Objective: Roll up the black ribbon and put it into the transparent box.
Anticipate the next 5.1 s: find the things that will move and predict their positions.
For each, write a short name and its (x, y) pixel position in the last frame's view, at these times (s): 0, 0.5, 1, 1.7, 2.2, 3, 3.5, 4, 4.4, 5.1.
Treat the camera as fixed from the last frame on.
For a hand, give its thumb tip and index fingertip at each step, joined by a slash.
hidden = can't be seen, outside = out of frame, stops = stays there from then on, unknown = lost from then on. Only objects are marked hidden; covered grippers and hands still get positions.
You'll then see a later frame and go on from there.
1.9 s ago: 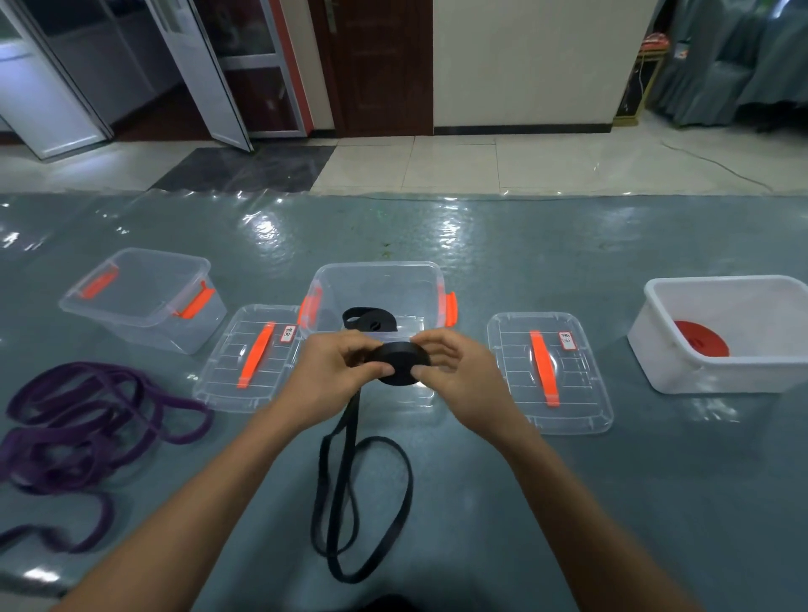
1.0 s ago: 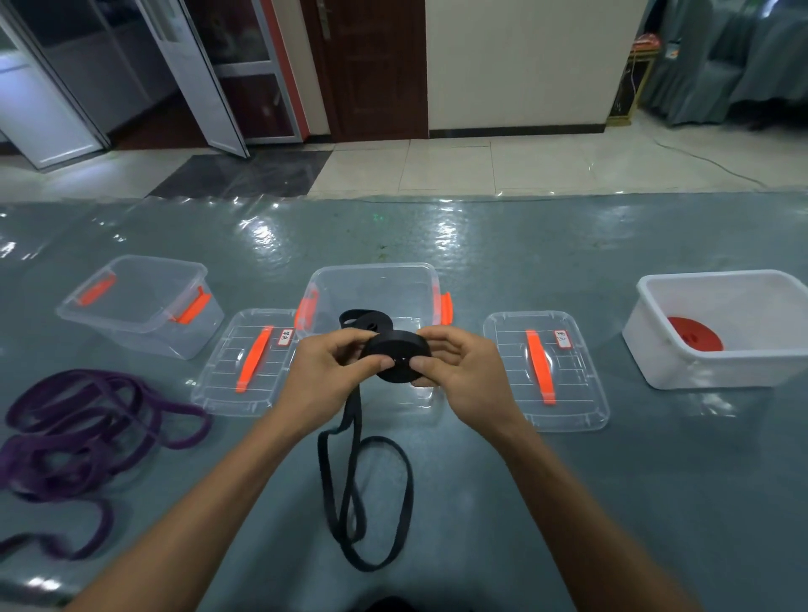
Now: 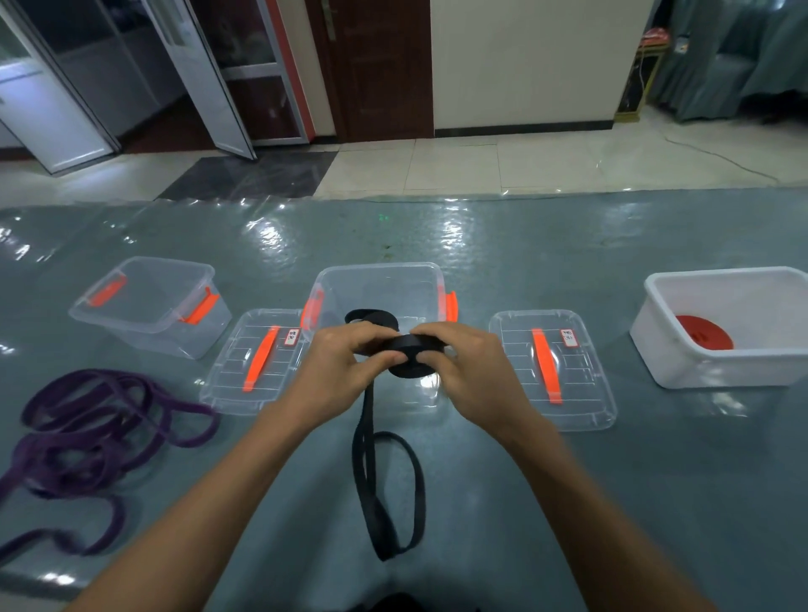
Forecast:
black ribbon: (410, 355) (403, 346) (406, 310) (329, 173) (251, 136) (224, 282) (221, 307) (215, 352) (222, 358) (257, 366)
left hand: (398, 353)/(403, 334) (388, 351)/(394, 332) (386, 319)/(389, 299) (289, 182)/(287, 156) (224, 152)/(219, 119) (205, 279)/(211, 268) (201, 305)/(203, 284) (208, 347)/(212, 334) (211, 364)/(208, 342) (249, 363)/(253, 349)
right hand: (425, 349)/(412, 333) (421, 348)/(420, 316) (431, 318)/(437, 283) (359, 400)/(355, 376) (342, 471)/(341, 434) (239, 304)/(259, 248) (242, 309)/(222, 284) (222, 345)/(223, 311) (245, 350)/(234, 335) (264, 363)/(252, 347)

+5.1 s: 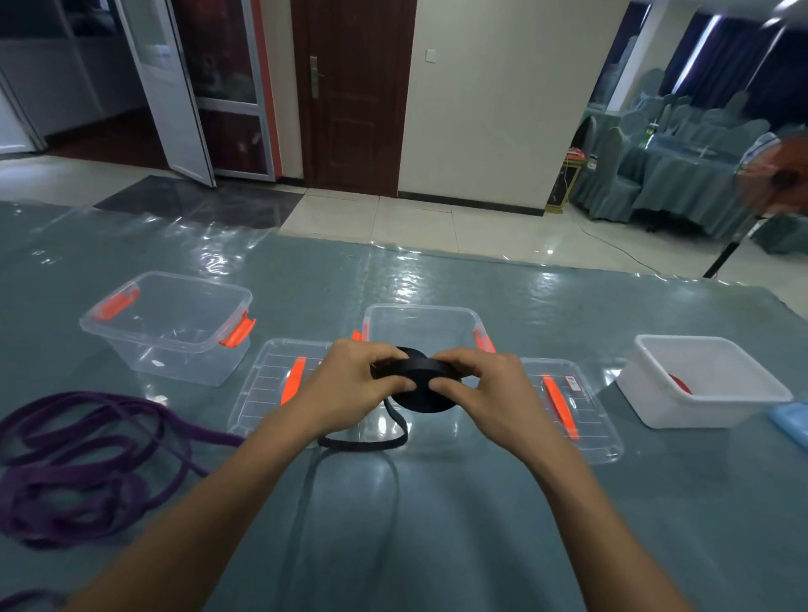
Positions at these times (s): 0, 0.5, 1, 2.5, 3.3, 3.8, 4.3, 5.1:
black ribbon: (423, 384) (472, 360) (524, 351) (555, 375) (558, 362) (549, 379) (545, 371) (548, 402)
left hand: (409, 382)/(415, 369) (452, 361)/(457, 342) (505, 360)/(509, 337) (542, 371)/(546, 357) (543, 368)/(543, 348) (534, 382)/(536, 368) (525, 368)/(527, 357) (537, 387)/(536, 381)
right hand: (434, 381)/(426, 366) (493, 361)/(488, 345) (539, 354)/(537, 337) (563, 372)/(557, 364) (572, 362)/(573, 345) (561, 374)/(554, 361) (568, 369)/(564, 344) (554, 401)/(537, 357)

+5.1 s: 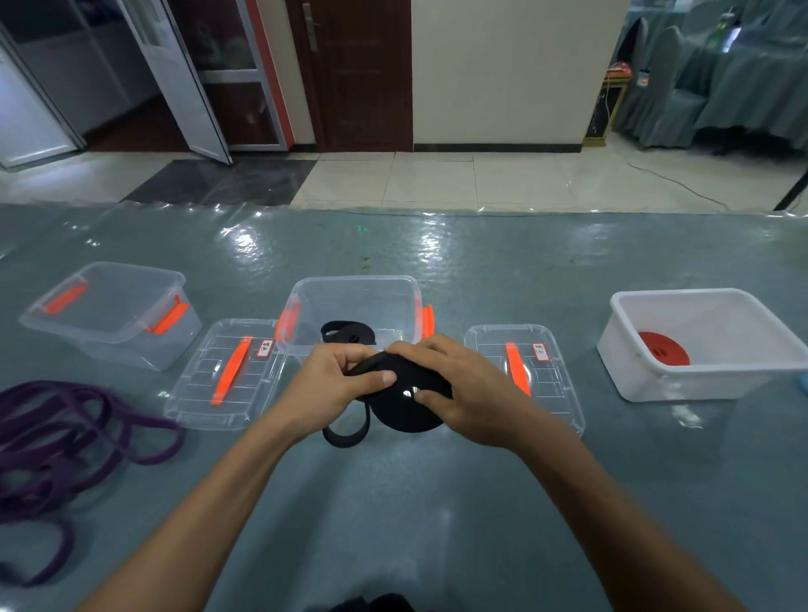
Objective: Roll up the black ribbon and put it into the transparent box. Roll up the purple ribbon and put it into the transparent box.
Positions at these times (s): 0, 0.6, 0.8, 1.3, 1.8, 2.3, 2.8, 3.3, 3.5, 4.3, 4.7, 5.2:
black ribbon: (405, 392) (411, 368) (399, 377) (384, 355) (350, 345) (343, 323) (349, 319) (351, 334) (352, 337) (353, 338) (348, 331) (345, 332)
left hand: (391, 375)/(397, 367) (380, 355)/(393, 339) (368, 366)/(380, 355) (354, 343)/(363, 327) (316, 321)/(334, 314) (309, 315)/(326, 302) (327, 304)/(339, 302) (330, 323)/(340, 321) (328, 332)/(339, 335) (325, 335)/(329, 334) (335, 330)/(331, 335) (267, 365)/(271, 365)
right hand: (417, 390)/(388, 340) (426, 372)/(419, 319) (417, 379)/(402, 330) (412, 356)/(403, 309) (382, 339)/(378, 311) (351, 341)/(363, 303) (348, 335)/(352, 313) (354, 345)/(352, 331) (356, 350)/(350, 336) (360, 349)/(352, 334) (360, 337)/(354, 335) (301, 362)/(293, 351)

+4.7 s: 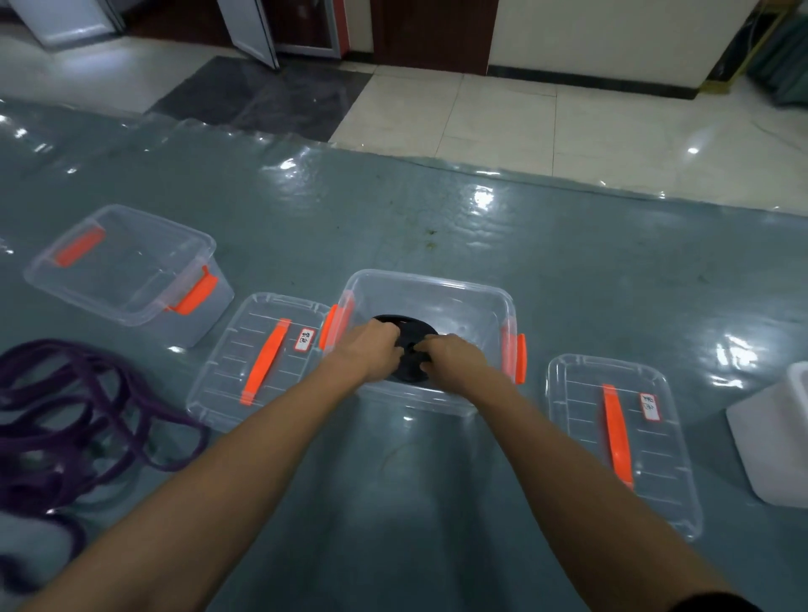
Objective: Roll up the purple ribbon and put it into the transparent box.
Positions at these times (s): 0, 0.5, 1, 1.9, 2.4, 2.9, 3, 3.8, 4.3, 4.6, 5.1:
purple ribbon: (53, 435) (53, 435) (53, 435) (55, 426) (86, 393) (41, 418) (29, 423) (7, 419) (9, 426) (1, 432) (20, 430)
left hand: (395, 348)/(389, 351) (312, 415)/(316, 407) (42, 528)/(63, 498) (43, 499)/(44, 489) (21, 401)/(65, 382) (34, 362)/(60, 348) (33, 347)/(46, 331) outside outside/(8, 327) outside (7, 366)/(12, 371)
right hand: (427, 363)/(416, 354) (356, 414)/(346, 393) (108, 515)/(106, 494) (136, 469)/(157, 413) (155, 402)/(152, 396) (103, 345)/(97, 338) (92, 343)/(85, 337) (19, 347)/(31, 303) outside outside/(8, 334) (44, 364)/(43, 349)

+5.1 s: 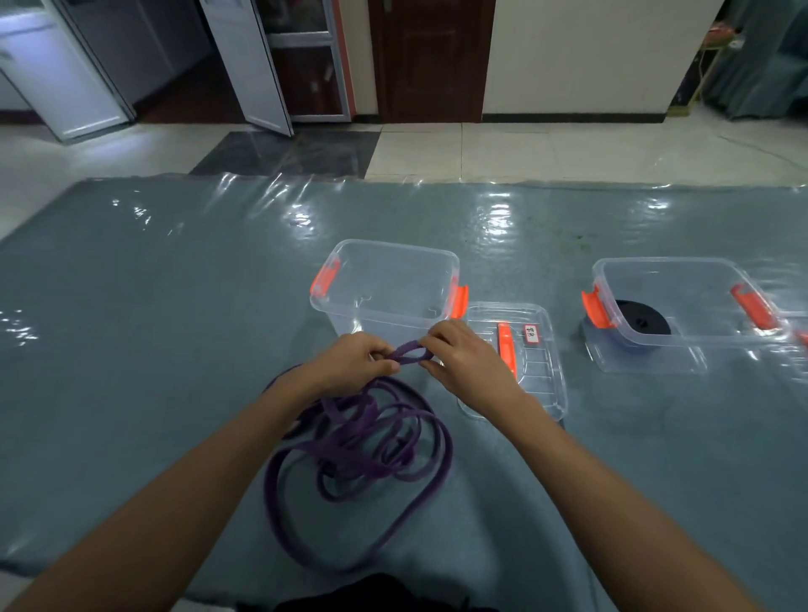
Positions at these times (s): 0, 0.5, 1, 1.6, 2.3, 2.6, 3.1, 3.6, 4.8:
left hand: (398, 363)/(396, 369) (413, 344)/(410, 328) (392, 340)/(389, 324) (385, 345)/(386, 330) (377, 353)/(382, 332) (389, 324)/(387, 299) (383, 340)/(383, 321) (389, 316)/(390, 291) (380, 323)/(380, 299)
right hand: (427, 358)/(425, 344) (431, 322)/(433, 323) (396, 329)/(396, 332) (403, 346)/(399, 324) (389, 356)/(375, 337) (408, 322)/(407, 297) (396, 340)/(395, 306) (407, 310)/(405, 285) (394, 324)/(389, 299)

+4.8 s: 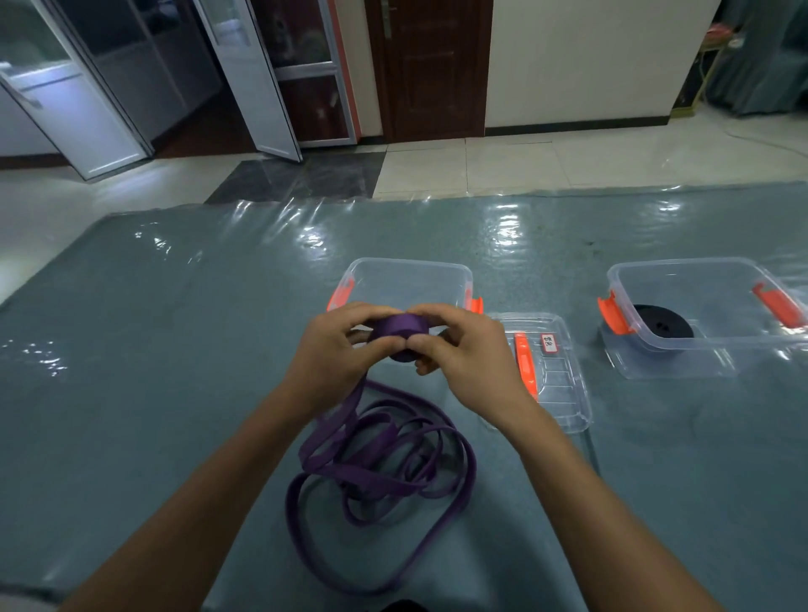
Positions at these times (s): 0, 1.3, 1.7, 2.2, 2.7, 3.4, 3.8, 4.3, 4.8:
purple ribbon: (383, 452) (382, 455) (385, 455) (385, 457) (384, 451) (383, 452) (365, 447) (325, 415) (284, 410)
left hand: (399, 339)/(398, 315) (402, 344)/(394, 316) (411, 343)/(407, 314) (401, 364)/(402, 338) (401, 348)/(395, 315) (399, 336)/(399, 308) (335, 260)/(333, 237) (202, 206)/(197, 175) (187, 226)/(180, 195)
right hand: (414, 339)/(408, 316) (428, 341)/(430, 314) (433, 346)/(427, 312) (423, 358)/(420, 318) (439, 334)/(440, 303) (430, 325)/(432, 294) (371, 334)/(382, 291) (351, 297)/(344, 284) (295, 354)/(296, 325)

